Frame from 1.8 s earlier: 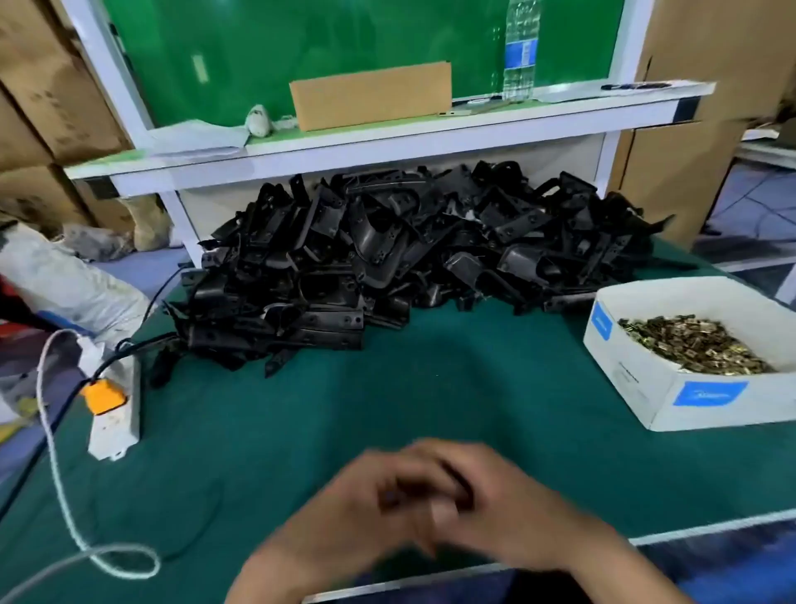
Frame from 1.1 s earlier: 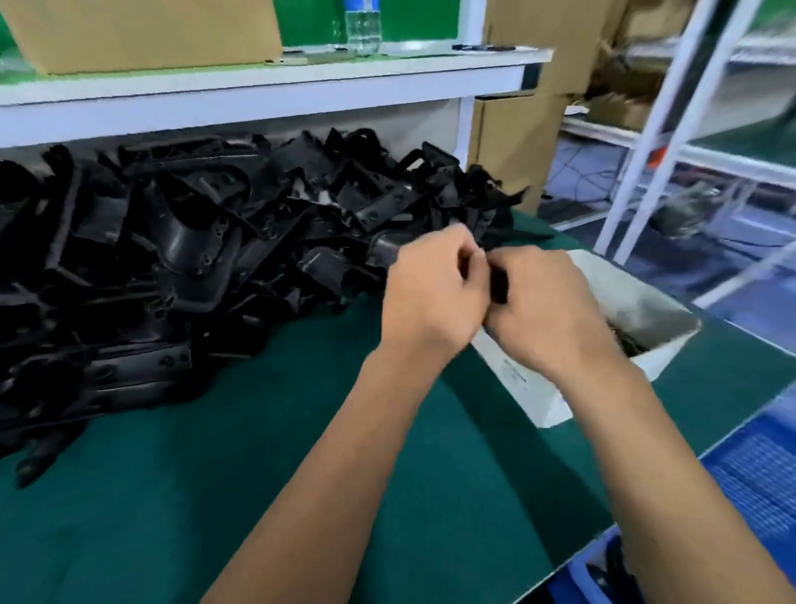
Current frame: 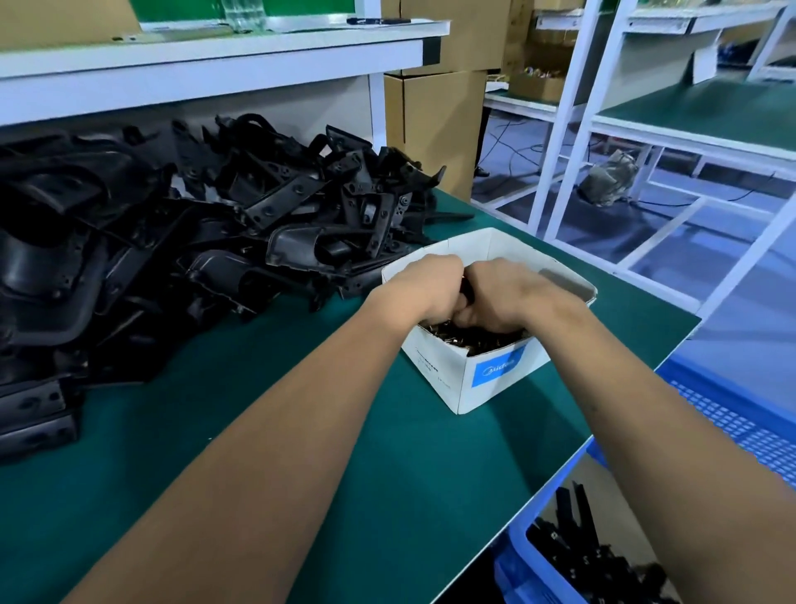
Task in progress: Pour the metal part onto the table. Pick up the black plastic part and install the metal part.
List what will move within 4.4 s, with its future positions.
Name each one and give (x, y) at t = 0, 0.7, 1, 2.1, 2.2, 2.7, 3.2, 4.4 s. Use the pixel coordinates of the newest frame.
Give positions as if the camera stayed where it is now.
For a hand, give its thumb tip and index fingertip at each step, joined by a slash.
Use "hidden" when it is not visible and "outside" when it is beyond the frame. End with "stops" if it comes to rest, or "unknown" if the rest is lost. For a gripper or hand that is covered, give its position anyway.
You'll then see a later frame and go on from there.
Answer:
handful of brass clips: (465, 296) (398, 243) (167, 415) (81, 531) stops
black plastic bracket: (137, 255) (137, 255) (137, 255) (137, 255) (137, 255) (111, 269) (132, 340) (13, 420)
left hand: (449, 295)/(444, 293) (407, 245)/(385, 238) (185, 420)/(176, 395) outside/(19, 439) outside (25, 330)/(0, 361) (41, 388)/(125, 400) (67, 433)/(49, 435)
right hand: (459, 317)/(472, 307) (399, 273)/(409, 259) (209, 424)/(215, 407) (108, 431)/(134, 425) (95, 404)/(118, 396) (64, 309)/(93, 321) (93, 362)/(99, 338) (143, 385)/(122, 379)

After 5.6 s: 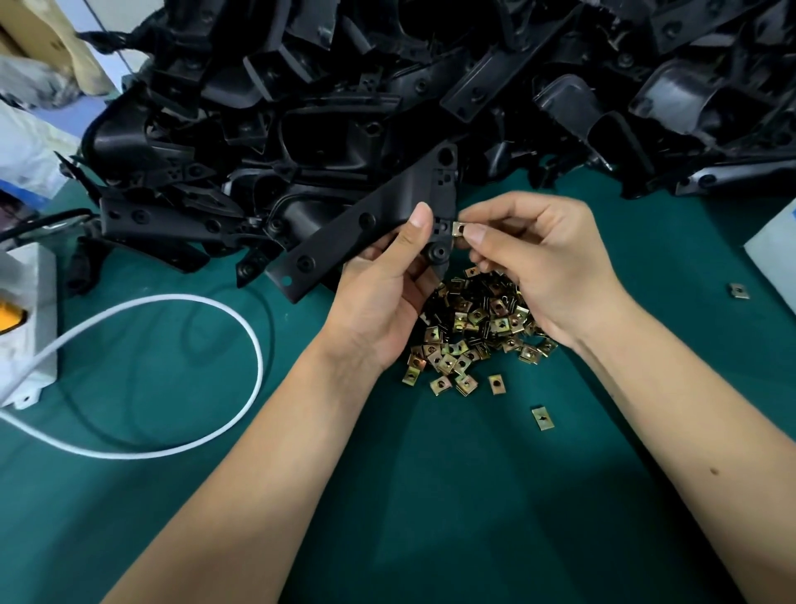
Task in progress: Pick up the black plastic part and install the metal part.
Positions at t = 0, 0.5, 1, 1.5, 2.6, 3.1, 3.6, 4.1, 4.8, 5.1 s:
black plastic bracket: (376, 217) (379, 215) (351, 212) (355, 219) (388, 222) (389, 223) (389, 228) (391, 223) (421, 177) hidden
brass clip nut: (459, 229) (459, 231) (423, 218) (426, 226) (454, 245) (452, 249) (457, 256) hidden hidden hidden
brass clip nut: hidden hidden hidden (461, 279) (478, 200) (476, 204) (477, 209) hidden hidden hidden
left hand: (428, 213)/(439, 216) (437, 217)/(446, 226) (415, 210)/(416, 215) (419, 214)/(426, 221) (443, 231)/(457, 225) (446, 232)/(463, 229) (451, 243)/(464, 232) (460, 240)/(456, 250) (479, 210)/(460, 215) unknown
right hand: (463, 236)/(460, 221) (466, 237)/(487, 207) (478, 229)/(476, 214) (456, 275)/(466, 270) (487, 210)/(484, 200) (484, 215)/(485, 204) (482, 218)/(487, 193) (473, 200)/(467, 202) (496, 165)/(503, 214) unknown

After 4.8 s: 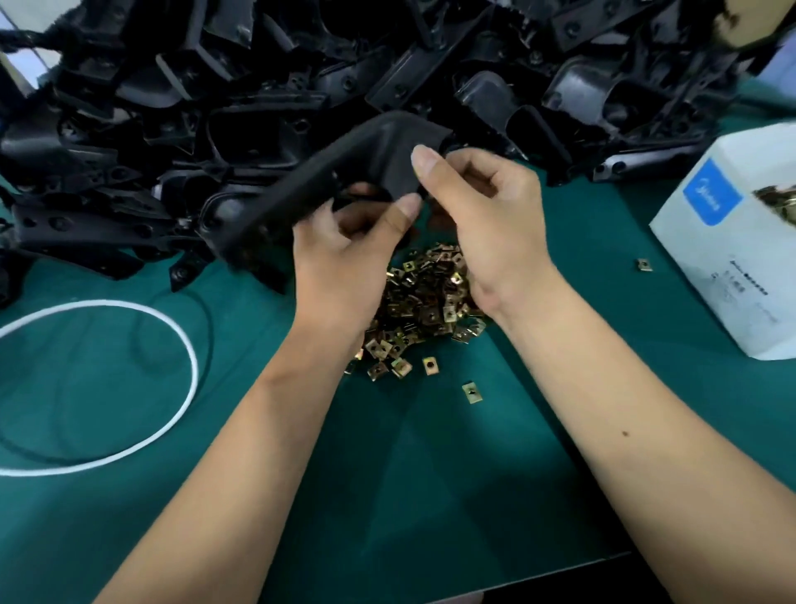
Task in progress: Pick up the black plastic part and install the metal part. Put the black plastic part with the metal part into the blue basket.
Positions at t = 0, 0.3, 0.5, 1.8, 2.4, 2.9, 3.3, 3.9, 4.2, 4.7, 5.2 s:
black plastic bracket: hidden hidden hidden hidden (292, 197) (301, 164) (265, 169) (316, 170) (259, 188) (296, 213) (290, 213)
brass clip nut: hidden hidden hidden hidden hidden hidden (376, 218) (398, 212) (409, 210) (404, 210) (396, 220)

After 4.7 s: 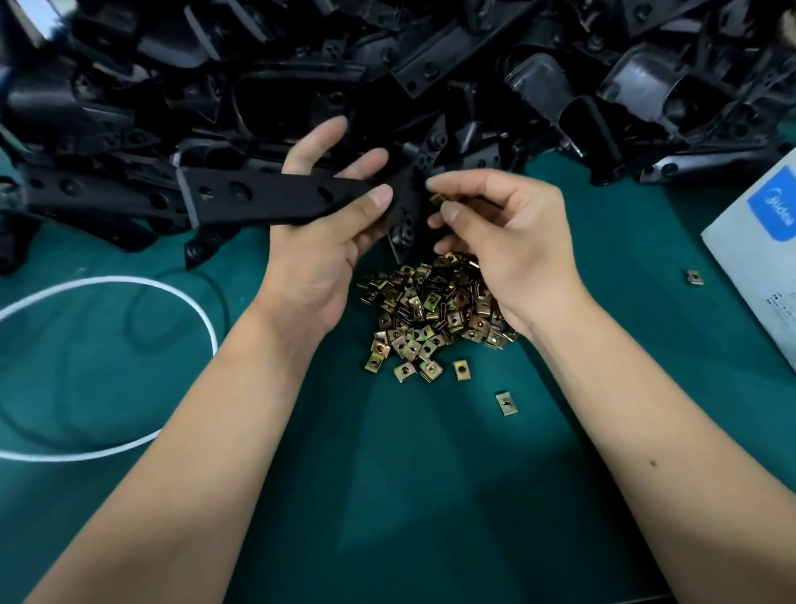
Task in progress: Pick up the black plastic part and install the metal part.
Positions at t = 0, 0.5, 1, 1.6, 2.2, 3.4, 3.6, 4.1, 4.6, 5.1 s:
black plastic bracket: (321, 196) (315, 195) (317, 198) (318, 205) (321, 197) (257, 190) (274, 185) (299, 184) stops
brass clip nut: (438, 199) (429, 210) (413, 221) (396, 225) (393, 222) (326, 207) (348, 219) (372, 229) (374, 224) (371, 222)
brass clip nut: hidden hidden hidden hidden hidden (397, 278) (404, 268) (414, 197) (421, 198) (420, 217)
left hand: (386, 201)/(351, 133) (362, 190)/(355, 147) (356, 183)/(395, 187) (355, 178)/(409, 199) (356, 178)/(407, 197) (289, 146)/(330, 170) (302, 148)/(340, 193) (319, 148)/(375, 190) (309, 147)/(391, 205) (324, 145)/(388, 203)
right hand: (446, 212)/(433, 186) (433, 227)/(419, 189) (421, 222)/(410, 208) (403, 231)/(412, 214) (397, 230)/(412, 214) (393, 279)/(404, 276) (404, 271)/(417, 270) (420, 213)/(418, 196) (418, 216)/(418, 186) (418, 227)/(413, 212)

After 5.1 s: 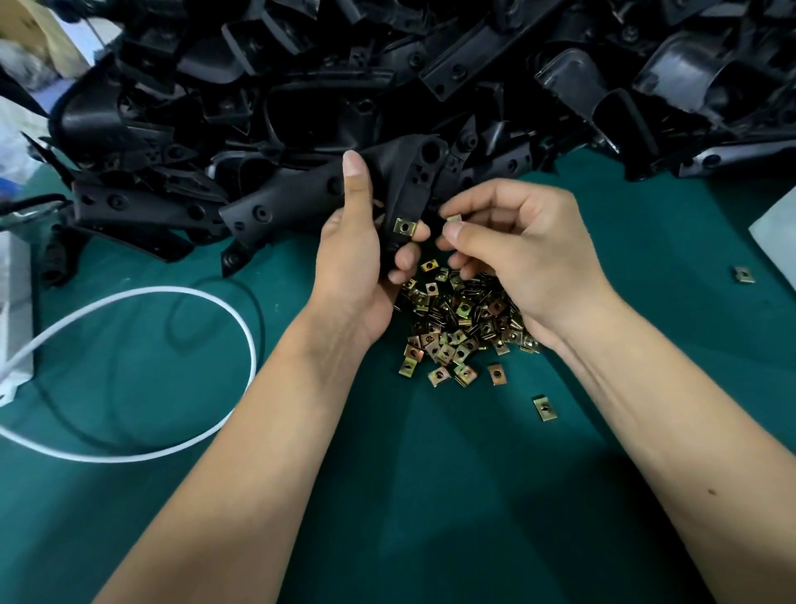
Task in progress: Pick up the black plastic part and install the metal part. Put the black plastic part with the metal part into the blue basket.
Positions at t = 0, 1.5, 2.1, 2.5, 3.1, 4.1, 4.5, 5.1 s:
black plastic bracket: (332, 187) (357, 179) (354, 189) (359, 189) (334, 198) (359, 183) outside outside
brass clip nut: (404, 227) (417, 240) (422, 239) (425, 247) (410, 228) hidden hidden hidden
brass clip nut: (453, 220) (459, 206) (452, 195) (452, 200) (428, 172) (467, 181) hidden hidden
left hand: (356, 152)/(422, 207) (415, 176)/(438, 217) (412, 179)/(437, 220) (417, 183)/(444, 221) (361, 163)/(404, 217) (398, 154)/(411, 245) outside outside
right hand: (450, 231)/(446, 215) (458, 220)/(450, 215) (456, 210)/(450, 215) (454, 212)/(463, 227) (421, 231)/(420, 240) (428, 205)/(463, 269) outside outside

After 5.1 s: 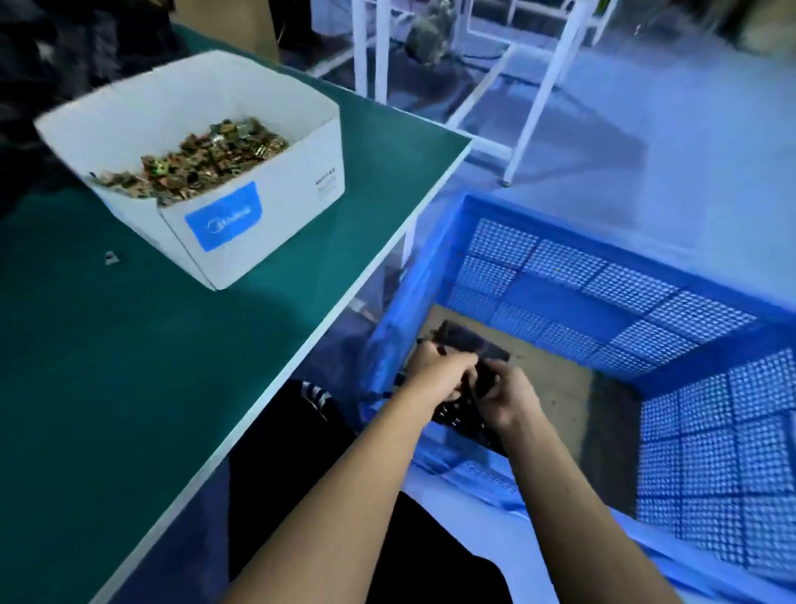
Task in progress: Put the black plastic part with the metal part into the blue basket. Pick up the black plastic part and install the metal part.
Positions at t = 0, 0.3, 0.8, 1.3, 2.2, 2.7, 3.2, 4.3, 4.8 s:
black plastic bracket: (470, 349) (447, 374) hidden hidden hidden hidden hidden hidden hidden
left hand: (486, 361)/(475, 361) (443, 375)/(431, 378) (469, 206)/(478, 212) outside outside outside outside outside outside
right hand: (479, 364)/(467, 358) (468, 368)/(466, 372) (466, 218)/(464, 216) outside outside outside outside outside outside

